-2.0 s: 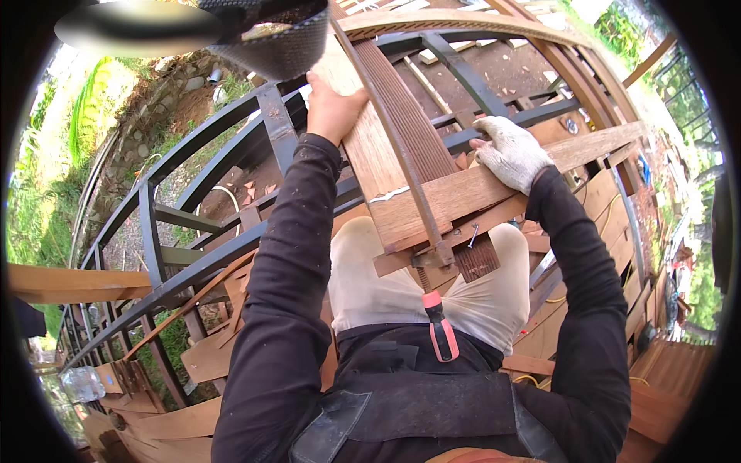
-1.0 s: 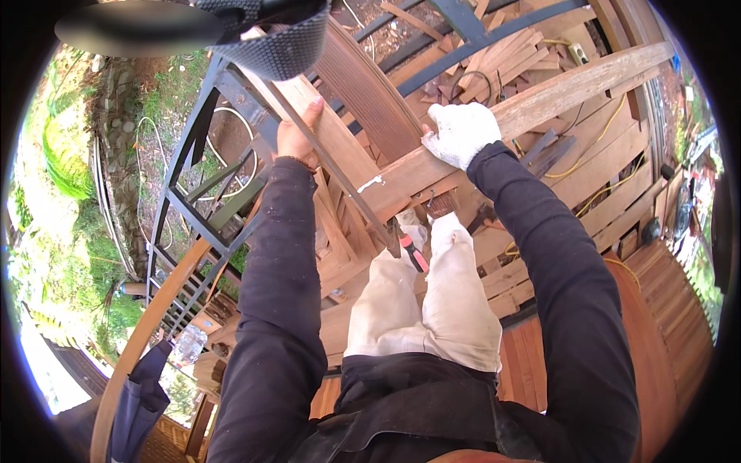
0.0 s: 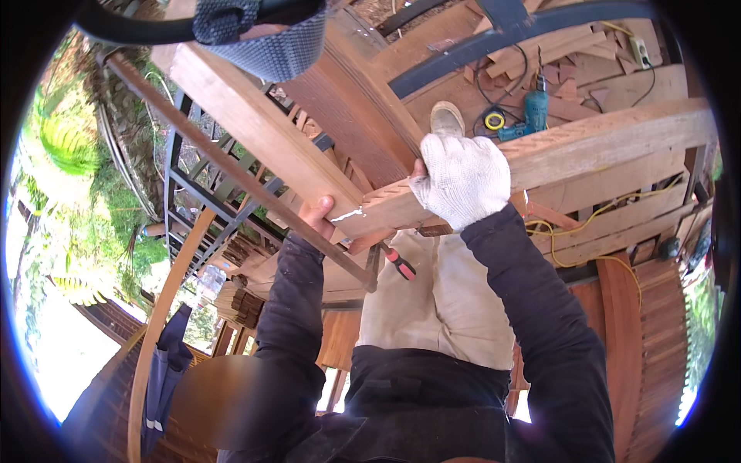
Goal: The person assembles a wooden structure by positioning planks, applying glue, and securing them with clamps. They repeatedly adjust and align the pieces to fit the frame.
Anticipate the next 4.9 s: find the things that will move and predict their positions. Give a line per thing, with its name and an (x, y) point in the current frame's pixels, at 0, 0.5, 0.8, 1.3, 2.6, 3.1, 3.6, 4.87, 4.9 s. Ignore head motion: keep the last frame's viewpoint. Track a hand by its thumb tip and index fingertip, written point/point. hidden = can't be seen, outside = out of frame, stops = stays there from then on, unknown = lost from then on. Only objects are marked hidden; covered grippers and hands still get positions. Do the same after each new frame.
wooden door frame with louvre slats: (440, 52) outside outside (468, 1) (580, 10) (477, 8) outside (486, 39) (481, 42)
long bar clamp with red handle: (243, 179) (276, 159) (278, 152) (299, 154) (271, 121) (281, 107) (272, 116) (317, 139) (319, 141)
grooved brown wooden plank: (342, 104) (342, 104) (342, 104) (342, 104) (342, 104) (304, 44) (292, 56) (281, 111) (288, 114)
left hand: (325, 199)/(332, 178) (230, 68)/(227, 70) (229, 50)/(216, 66) (236, 44)/(223, 56) (249, 92)/(275, 80) (306, 153)/(327, 140) (296, 174)/(319, 157) (294, 188)/(316, 170) (294, 184)/(320, 171)
right hand: (427, 164)/(438, 162) (429, 164)/(439, 159) (430, 163)/(440, 156) (436, 158)/(446, 152) (428, 164)/(443, 141) (433, 188)/(454, 159) (431, 184)/(457, 169) (386, 221)/(405, 202) (391, 222)/(411, 204)

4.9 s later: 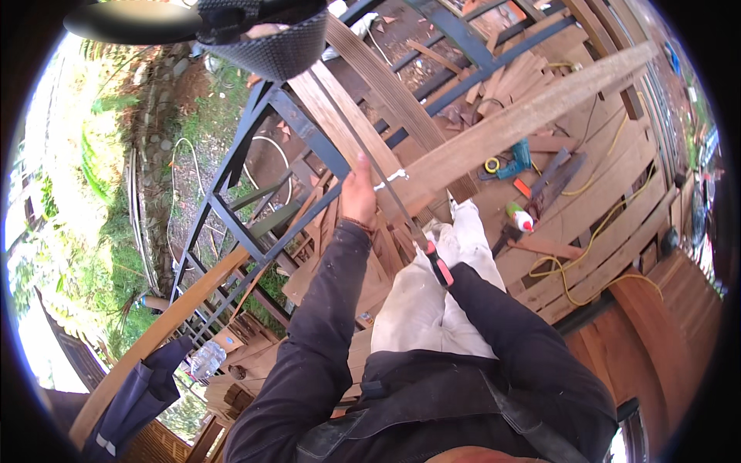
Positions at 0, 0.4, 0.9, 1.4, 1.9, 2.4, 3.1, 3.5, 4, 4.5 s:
wooden door frame with louvre slats: (469, 58) (453, 55) (469, 48) (486, 41) (480, 41) (471, 42) (460, 18) stops
long bar clamp with red handle: (367, 153) (358, 156) (361, 136) (355, 126) (333, 134) (319, 149) (335, 159) stops
grooved brown wooden plank: (357, 113) (348, 116) (327, 91) stops
left hand: (359, 155)/(373, 161) (356, 150)/(369, 152) (374, 156)/(371, 170) (378, 144)/(350, 141) (374, 147)/(333, 144) (366, 164)/(326, 163) (349, 220)/(350, 220) (358, 268)/(358, 266) (439, 288)/(431, 280) (637, 264)/(626, 252)
right hand: (420, 240)/(435, 228) (406, 214)/(421, 198) (459, 227)/(465, 221) (518, 164)/(516, 163) (508, 112)/(521, 116) (502, 116)/(513, 120) (512, 188)/(514, 190) (507, 321)/(510, 322) (555, 320)/(549, 320) (615, 322)/(611, 326)

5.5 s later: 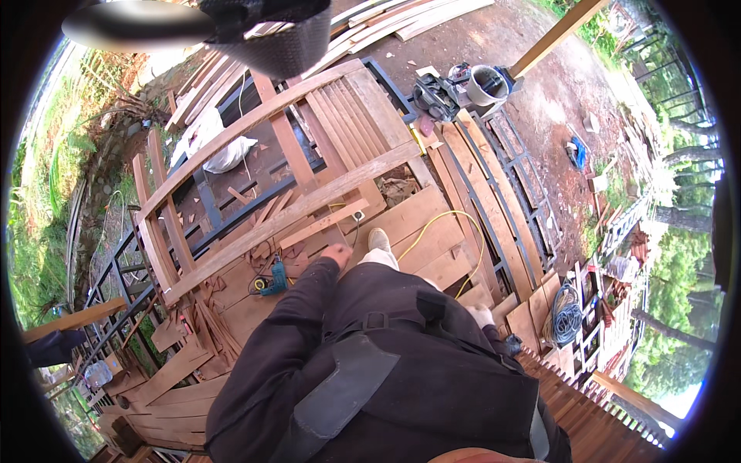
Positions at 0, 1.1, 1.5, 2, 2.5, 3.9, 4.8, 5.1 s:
wooden door frame with louvre slats: (278, 162) (271, 193) (282, 199) (272, 185) (283, 177) (293, 172) (312, 160) (308, 159)
grooved brown wooden plank: (289, 145) (289, 145) (289, 145) (289, 145) (289, 145) (304, 135) (295, 81) (295, 81)
short light wooden strip: (324, 223) (324, 223) hidden hidden hidden hidden (354, 211) (359, 205)
left hand: (350, 251)/(347, 252) (391, 170)/(394, 173) (397, 203)/(395, 211) (400, 181)/(399, 190) (407, 176)/(405, 179) (335, 177)/(318, 185) (338, 205)/(318, 217) (339, 212)/(345, 213)
right hand: (465, 309)/(465, 309) (382, 107)/(383, 113) (395, 136)/(396, 139) (391, 119)/(390, 123) (394, 103)/(392, 106) (404, 94)/(406, 93) (397, 90)/(399, 90) (393, 90)/(393, 93)

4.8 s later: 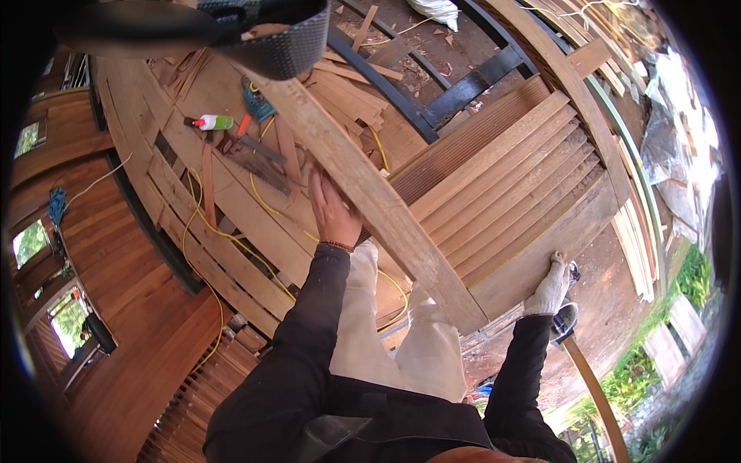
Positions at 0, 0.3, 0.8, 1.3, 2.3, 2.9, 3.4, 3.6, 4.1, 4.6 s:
wooden door frame with louvre slats: (434, 116) (436, 109) (423, 97) (426, 82) (417, 69) (375, 51) (395, 56) (375, 61) (384, 52) (384, 52)
short light wooden strip: (353, 214) (370, 214) (365, 217) (336, 212) (346, 214) (350, 218) (346, 218) (345, 214) (338, 196) (334, 200)
left hand: (356, 189)/(324, 165) (347, 191)/(353, 194) (340, 188)/(345, 188) (313, 182)/(314, 183) (308, 174)/(310, 175) (314, 170)/(314, 177) (307, 166)/(308, 177) (302, 170)/(306, 178) (286, 171)/(288, 172) (281, 177)/(287, 184)
right hand: (558, 255)/(557, 249) (556, 240)/(551, 236) (535, 236)/(531, 238) (511, 239)/(511, 241) (500, 222)/(505, 225) (477, 184)/(481, 186) (485, 191)/(483, 201) (565, 205)/(571, 207) (572, 172)/(579, 172) (574, 175)/(581, 174)

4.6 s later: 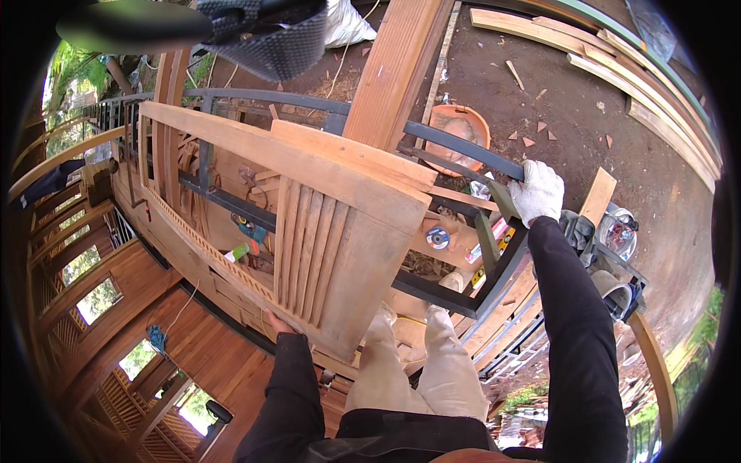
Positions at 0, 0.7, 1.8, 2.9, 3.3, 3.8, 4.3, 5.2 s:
short light wooden strip: (284, 326) (301, 331) (295, 334) (295, 334) (295, 334) (295, 334) (295, 334) hidden
left hand: (265, 310)/(280, 302) (277, 299)/(292, 286) (305, 355)/(306, 349) (387, 260)/(343, 226) (395, 260)/(347, 227) (384, 281)/(339, 252) (371, 412)/(369, 410) (284, 394)/(286, 392)
right hand: (515, 178)/(526, 172) (536, 170)/(544, 144) (439, 379)/(449, 373) (493, 150)/(511, 160) (499, 153)/(513, 161) (497, 172)/(515, 165) (458, 322)/(462, 314) (304, 309)/(308, 306)

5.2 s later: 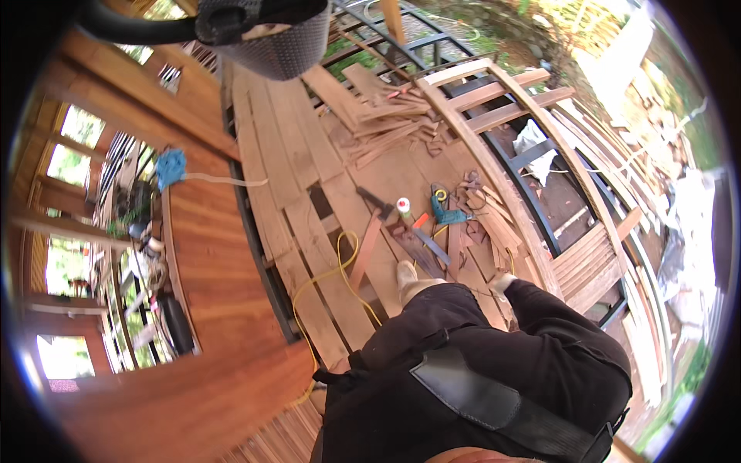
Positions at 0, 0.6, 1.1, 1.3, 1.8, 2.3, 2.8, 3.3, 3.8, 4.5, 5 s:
left hand: (353, 360)/(348, 359) (303, 246)/(302, 249) (302, 115)/(304, 119) (332, 107)/(333, 111) (393, 59)/(393, 63) (416, 71)/(413, 73) (433, 62)/(431, 66) (416, 73)/(414, 75) (400, 116)/(412, 110) (399, 126)/(408, 119) (400, 126)/(408, 119)
right hand: (497, 291)/(499, 291) (446, 204)/(447, 211) (424, 190)/(423, 198) (416, 181)/(414, 190) (465, 148)/(466, 154) (419, 170)/(412, 173) (411, 159)/(409, 164) (425, 150)/(425, 161) (408, 134)/(422, 154) (410, 143)/(416, 158) (436, 137)/(444, 140)

